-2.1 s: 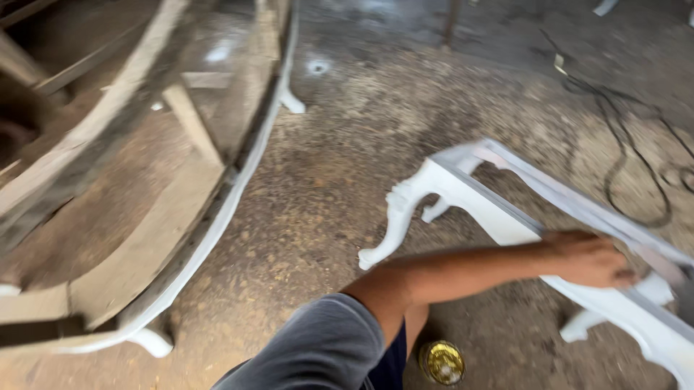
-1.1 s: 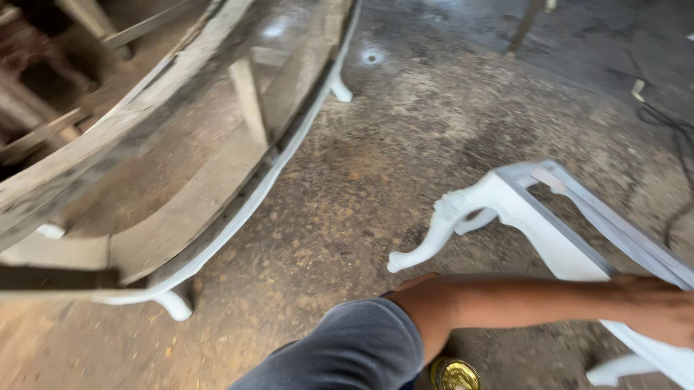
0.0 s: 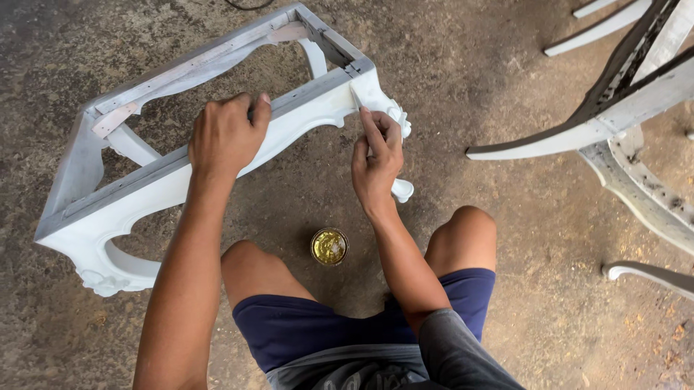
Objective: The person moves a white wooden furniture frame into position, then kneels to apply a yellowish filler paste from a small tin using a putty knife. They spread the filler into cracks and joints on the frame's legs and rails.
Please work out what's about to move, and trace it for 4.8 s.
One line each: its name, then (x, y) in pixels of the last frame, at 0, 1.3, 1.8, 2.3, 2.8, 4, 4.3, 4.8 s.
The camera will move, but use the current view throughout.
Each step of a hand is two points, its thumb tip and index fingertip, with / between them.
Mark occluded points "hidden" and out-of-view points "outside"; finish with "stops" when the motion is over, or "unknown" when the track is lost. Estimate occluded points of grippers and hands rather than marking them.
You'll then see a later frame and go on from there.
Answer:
white wooden stool frame with carved legs: (222, 152) (230, 145) (230, 145) (234, 146) (235, 145) (245, 142) stops
knife with black handle: (364, 125) (359, 125) (364, 124) (363, 123) (368, 121) (386, 126) (389, 119) (398, 120)
left hand: (264, 96)/(252, 115) (266, 100)/(254, 117) (266, 99)/(254, 114) (267, 100)/(255, 115) (269, 102)/(257, 118) (276, 101)/(263, 118) (279, 102)/(264, 118) (280, 100)/(268, 113)
right hand: (367, 139)/(364, 110) (359, 140)/(357, 108) (360, 140)/(358, 109) (361, 140)/(359, 109) (365, 137)/(365, 107) (379, 138)/(380, 108) (384, 133)/(386, 100) (390, 127)/(387, 101)

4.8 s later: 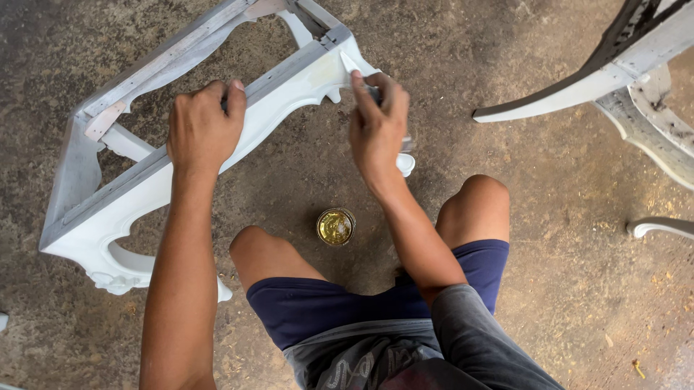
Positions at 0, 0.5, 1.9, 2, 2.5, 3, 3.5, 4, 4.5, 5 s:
white wooden stool frame with carved legs: (208, 135) (197, 154) (197, 158) (201, 156) (206, 155) (196, 153) (192, 155) (238, 130) (220, 124) (188, 155)
knife with black handle: (371, 93) (384, 77) (406, 84) (404, 84) (395, 61) (404, 61) (398, 59) (402, 57) (378, 52) (381, 76)
left hand: (237, 85)/(230, 101) (236, 85)/(228, 107) (237, 86)/(229, 108) (237, 89)/(229, 109) (239, 93)/(230, 104) (240, 82)/(235, 101) (238, 83)/(236, 106) (247, 76)/(244, 88) (236, 69)/(236, 83) (239, 84)/(236, 100)
right hand: (365, 101)/(356, 72) (383, 88)/(363, 62) (400, 79)/(379, 69) (404, 82)/(382, 73) (382, 79)/(362, 72) (396, 83)/(366, 74) (387, 81)/(360, 75) (384, 81)/(369, 75) (366, 76)/(361, 59) (385, 85)/(368, 76)

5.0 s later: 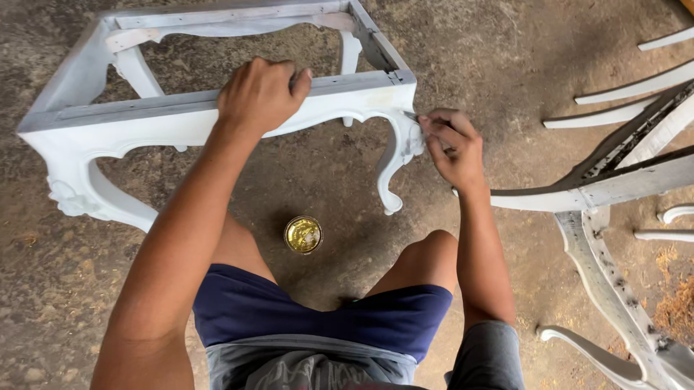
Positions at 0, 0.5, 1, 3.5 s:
white wooden stool frame with carved legs: (222, 110) (231, 109) (239, 109) hidden
knife with black handle: (436, 126) (411, 169) (387, 152) (462, 117)
right hand: (434, 134)/(426, 121) (401, 164)/(405, 152) (381, 158)/(394, 142) (436, 124)/(421, 117)

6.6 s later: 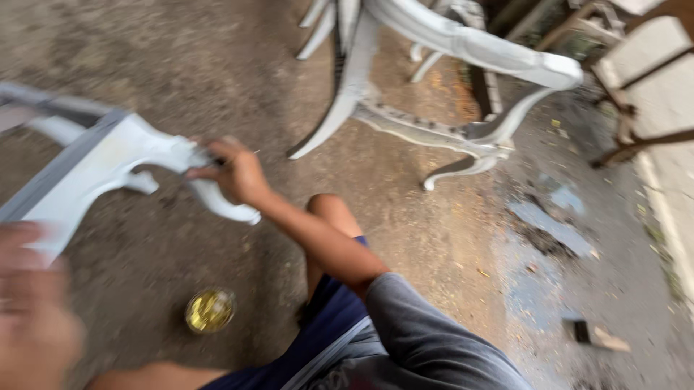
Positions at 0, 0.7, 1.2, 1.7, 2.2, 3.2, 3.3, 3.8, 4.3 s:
white wooden stool frame with carved legs: (49, 195) outside outside outside outside outside outside outside outside
knife with black handle: (215, 159) (200, 143) (206, 143) (206, 147) (136, 109) (197, 191) (197, 179) (223, 172) (231, 245)
left hand: (72, 266)/(52, 251) outside outside outside outside outside outside (202, 301)/(172, 292) (236, 303)/(198, 279)
right hand: (187, 176)/(196, 146) (175, 165)/(182, 134) (177, 162)/(186, 135) (182, 159)/(186, 128) (112, 127)/(108, 94) (178, 207)/(180, 182) (173, 193)/(175, 167) (214, 185)/(226, 171) (239, 250)/(221, 239)

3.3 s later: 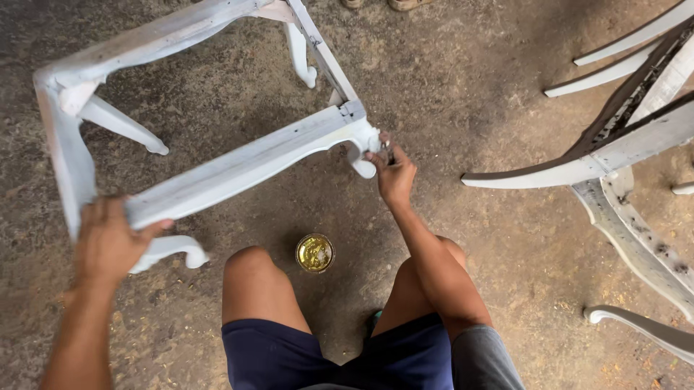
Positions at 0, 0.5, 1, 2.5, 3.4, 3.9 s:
white wooden stool frame with carved legs: (217, 141) (176, 250) stops
knife with black handle: (388, 153) (412, 160) (372, 222) (369, 251) (378, 259) (389, 273)
round gold tin lid: (314, 252) (314, 252) (326, 247) (299, 221) (299, 228) (302, 234)
left hand: (169, 225)/(123, 206) (323, 246)/(310, 223) (339, 264)/(329, 224) (332, 218)/(292, 195) (329, 220)/(289, 200) (327, 238)/(325, 218)
right hand: (364, 152)/(380, 133) (396, 166)/(414, 161) (374, 230)/(368, 211) (362, 246)/(354, 233) (379, 258)/(375, 249) (395, 280)/(392, 269)

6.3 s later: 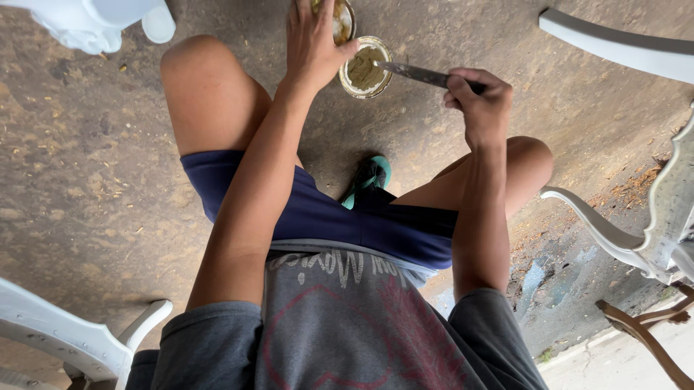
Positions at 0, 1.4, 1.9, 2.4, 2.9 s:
white wooden stool frame with carved legs: (87, 16) outside outside outside outside
knife with black handle: (432, 78) (537, 22) outside outside outside
right hand: (452, 73)/(450, 67) (531, 43)/(530, 32) (522, 19)/(524, 3) outside outside

